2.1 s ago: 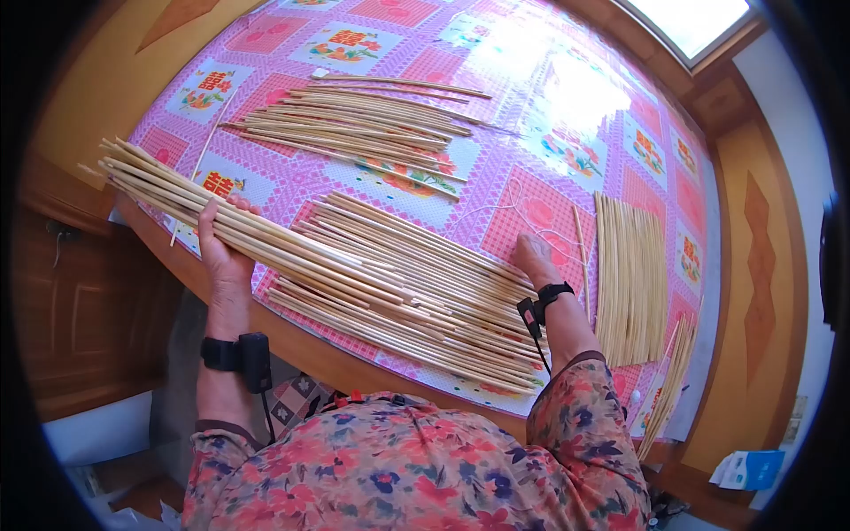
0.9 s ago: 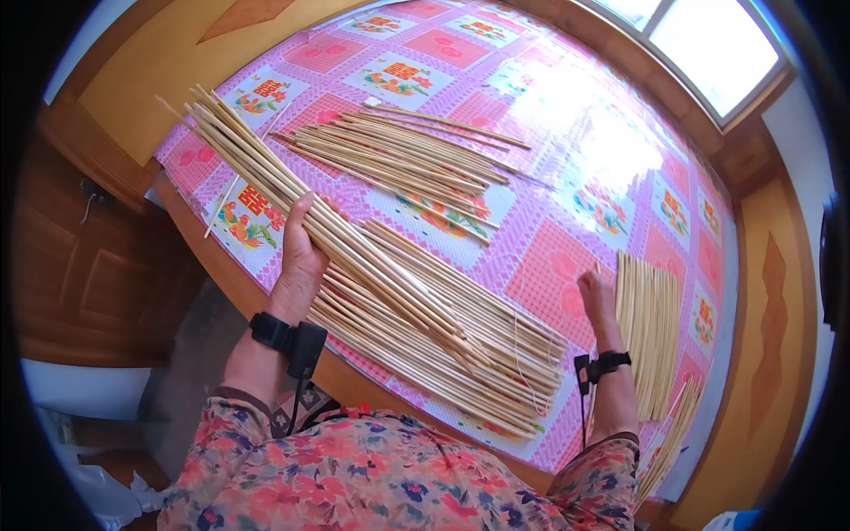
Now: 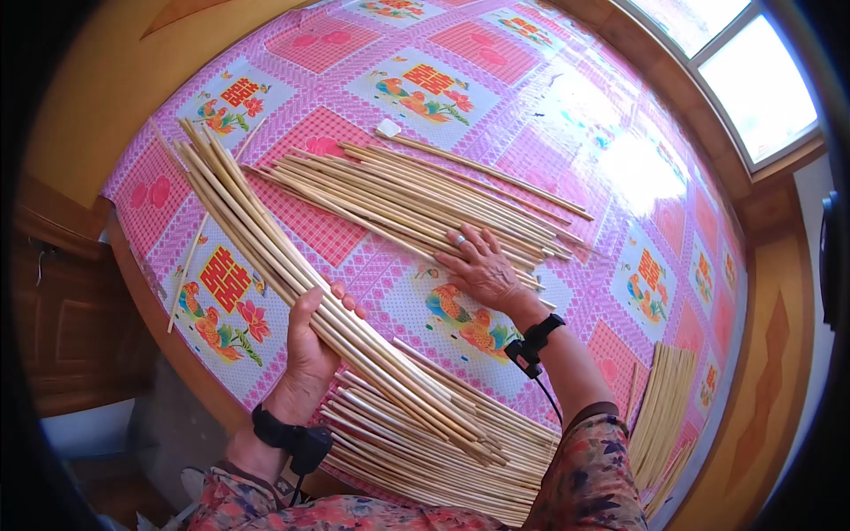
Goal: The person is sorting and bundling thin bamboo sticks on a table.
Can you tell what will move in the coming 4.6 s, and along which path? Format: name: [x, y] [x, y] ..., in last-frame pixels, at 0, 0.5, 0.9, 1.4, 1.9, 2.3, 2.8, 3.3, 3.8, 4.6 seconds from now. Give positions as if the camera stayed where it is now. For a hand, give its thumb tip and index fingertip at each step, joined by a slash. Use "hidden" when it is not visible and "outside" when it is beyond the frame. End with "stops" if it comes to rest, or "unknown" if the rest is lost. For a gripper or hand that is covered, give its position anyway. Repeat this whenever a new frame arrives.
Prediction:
large bundle of bamboo sticks: [319, 308] [357, 280] [399, 253] [416, 233] [432, 233] [445, 243] [437, 218] stops
loose pile of bamboo sticks: [418, 202] [434, 154] [446, 151] stops
thin white string: [552, 459] [552, 459] [552, 459] [552, 459] [552, 459] [552, 459] [552, 459] [546, 465] [544, 438] outside
left hand: [318, 287]/[327, 279] [387, 269]/[391, 269] [420, 237]/[423, 242] [454, 225]/[454, 227] [449, 273]/[448, 269] [436, 271]/[452, 229] [445, 243]/[451, 204] [423, 291]/[443, 266] [339, 518]/[350, 514] [480, 466]/[499, 437]
right hand: [452, 277]/[441, 253] [476, 195]/[463, 179] [513, 216]/[509, 193] [503, 278]/[500, 245] [509, 264]/[507, 232] [507, 289]/[511, 248] [613, 442]/[619, 431] [588, 458]/[591, 452] [591, 411]/[593, 404] unknown

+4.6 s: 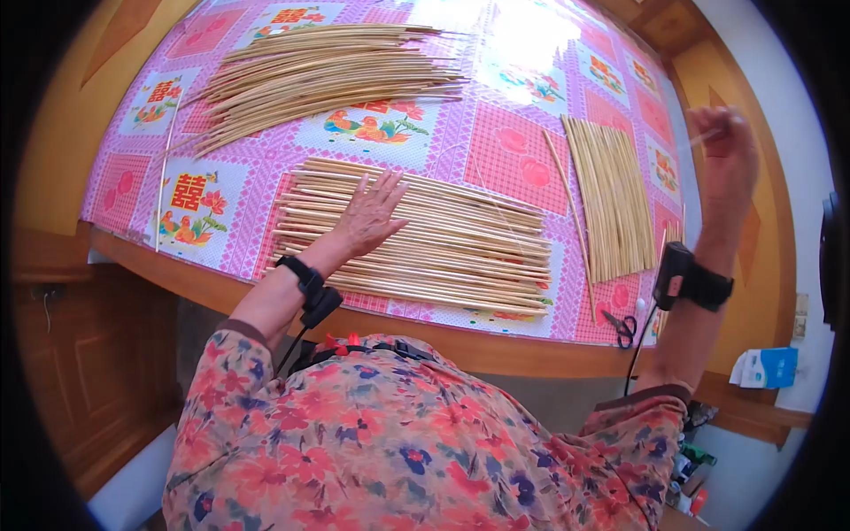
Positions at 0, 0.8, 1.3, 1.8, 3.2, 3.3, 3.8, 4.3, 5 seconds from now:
thin white string: [584, 179] [517, 239] [508, 240] [519, 251] [536, 144] [509, 163] [512, 155] [504, 147] [493, 136]
left hand: [404, 215]/[405, 180] [419, 205]/[421, 172] [417, 206]/[422, 173] unknown
right hand: [732, 113]/[723, 106] [643, 260]/[643, 247] [523, 257]/[524, 255] [553, 248]/[557, 248] [612, 116]/[615, 119] [582, 126]/[584, 126] [540, 117]/[535, 111] [483, 132]/[480, 127] [375, 102]/[369, 96]

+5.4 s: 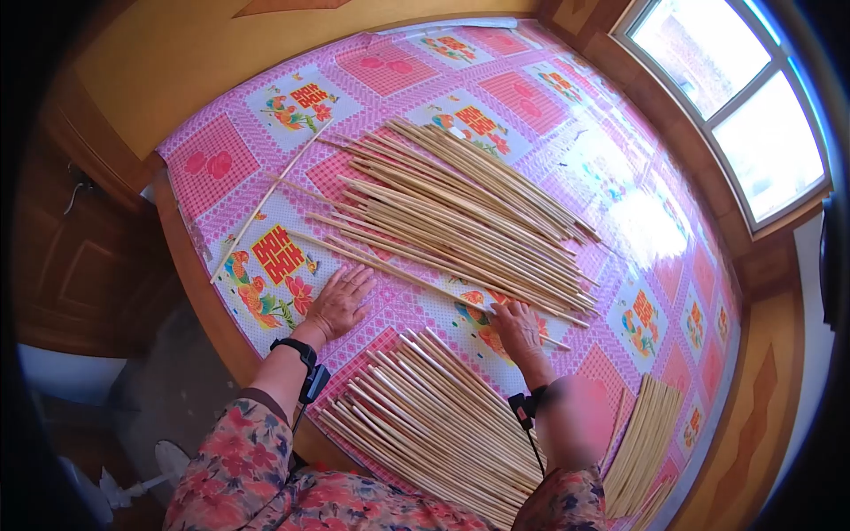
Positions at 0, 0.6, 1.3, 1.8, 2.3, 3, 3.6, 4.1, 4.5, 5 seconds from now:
large bundle of bamboo sticks: [458, 239] [449, 237] [429, 225] [445, 231] [450, 233] [440, 234] [437, 247] [458, 254] [463, 261] [466, 268]
left hand: [368, 304]/[372, 277] [367, 303]/[373, 277] [365, 306]/[372, 278] [365, 306]/[373, 280] [367, 306]/[377, 280] [366, 306]/[374, 279] [421, 258]/[449, 221] [443, 245]/[453, 232] [443, 267]/[454, 245] [445, 281]/[462, 257]
right hand: [498, 314]/[496, 305] [510, 209]/[506, 201] [499, 220]/[501, 221] [502, 203]/[505, 200] [497, 222]/[499, 220] [497, 219]/[503, 204] [468, 248]/[472, 237] [471, 279]/[457, 280] [485, 253]/[475, 247] [482, 251]/[480, 250]

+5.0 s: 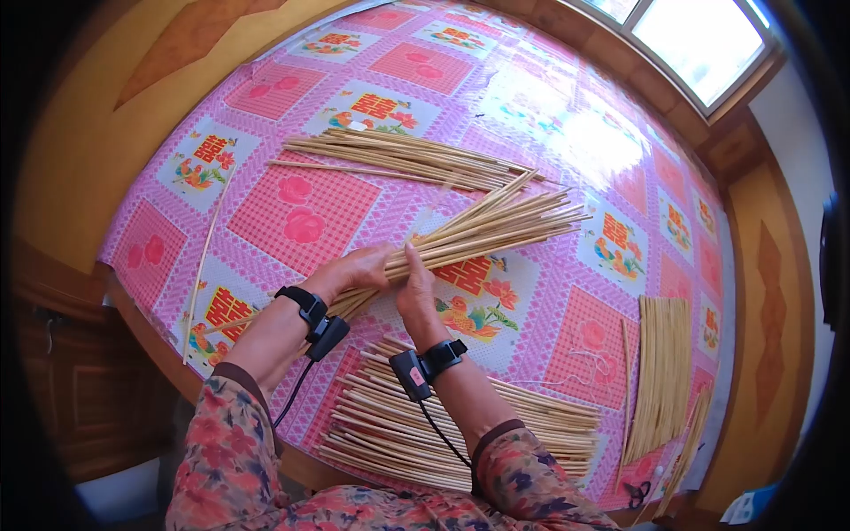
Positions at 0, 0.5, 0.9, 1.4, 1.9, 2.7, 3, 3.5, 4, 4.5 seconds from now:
large bundle of bamboo sticks: [405, 260] [415, 232] [213, 156] [201, 179] [177, 161] [180, 176] [223, 198] [257, 161] [324, 185] [300, 303]
left hand: [386, 283]/[396, 252] [399, 265]/[404, 212] [298, 216]/[233, 67] [228, 235]/[155, 143] [199, 196]/[145, 138] [205, 209]/[149, 154] [243, 231]/[206, 182] [269, 240]/[220, 190] [290, 266]/[262, 181] [278, 380]/[260, 314]
right hand: [408, 240]/[410, 238] [417, 218]/[421, 200] [147, 109]/[202, 21] [151, 213]/[161, 160] [152, 182]/[172, 123] [159, 212]/[171, 161] [183, 245]/[190, 192] [218, 232]/[234, 184] [268, 209]/[274, 188] [260, 330]/[267, 307]

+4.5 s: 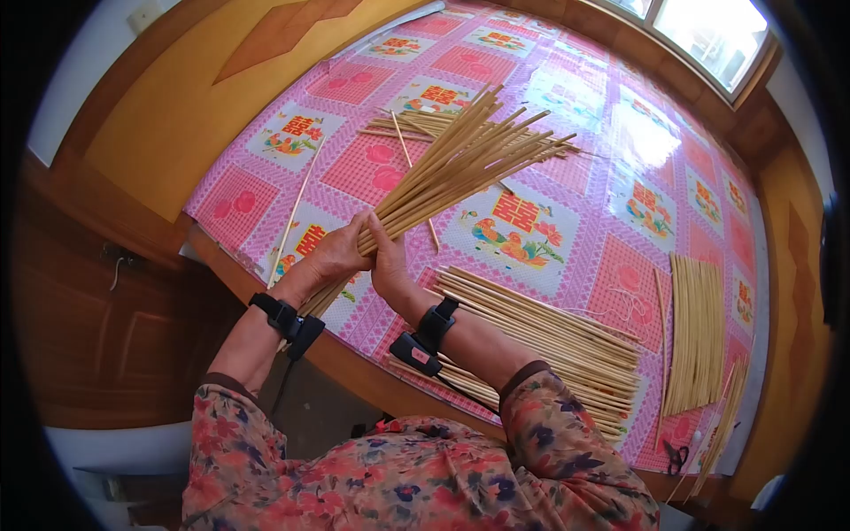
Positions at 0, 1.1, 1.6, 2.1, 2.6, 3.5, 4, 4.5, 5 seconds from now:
large bundle of bamboo sticks: [398, 212] [340, 229] [338, 229] [344, 237] stops
handful of long bamboo sticks: hidden hidden hidden hidden hidden [369, 207] [390, 225] [408, 226] [397, 216]
left hand: [378, 260]/[371, 211] [330, 268]/[321, 238] [330, 270]/[318, 240] [327, 273]/[320, 251] [324, 270]/[318, 245] [327, 274]/[321, 235] [324, 279]/[320, 239] stops
right hand: [373, 216]/[376, 208] [323, 235]/[326, 240] [317, 237]/[322, 236] [329, 250]/[339, 258] [449, 182]/[440, 169] [448, 172]/[447, 172] [497, 171]/[496, 171] [517, 193]/[503, 172] [490, 190]/[475, 178]

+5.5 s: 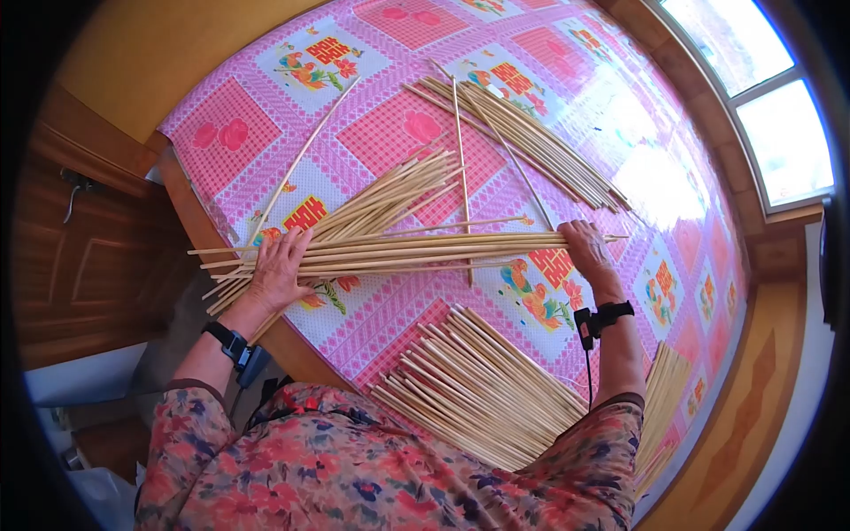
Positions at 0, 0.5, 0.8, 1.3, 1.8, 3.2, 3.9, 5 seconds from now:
large bundle of bamboo sticks: [339, 228] [331, 238] [341, 226] [318, 218] [321, 216] [319, 217] [348, 206] [333, 208]
handful of long bamboo sticks: [418, 250] [518, 221] [580, 207] [575, 248] [569, 235] [595, 278] stops
a few long bamboo sticks: hidden hidden [498, 292] [498, 292] [498, 292] [462, 37] [538, 208] [545, 247]
single bamboo stick: [627, 411] [627, 411] [627, 411] [627, 411] [627, 411] [627, 411] [627, 411] [672, 375]
left hand: [307, 287]/[308, 227] [308, 277]/[306, 228] [297, 270]/[303, 222] [269, 246]/[282, 208] stops
right hand: [566, 234]/[564, 230] [658, 279]/[658, 274] [643, 336]/[649, 328] [629, 349]/[631, 345] [603, 310]/[612, 287] [509, 145]/[514, 137] [549, 238]/[554, 233] [662, 409]/[662, 407]

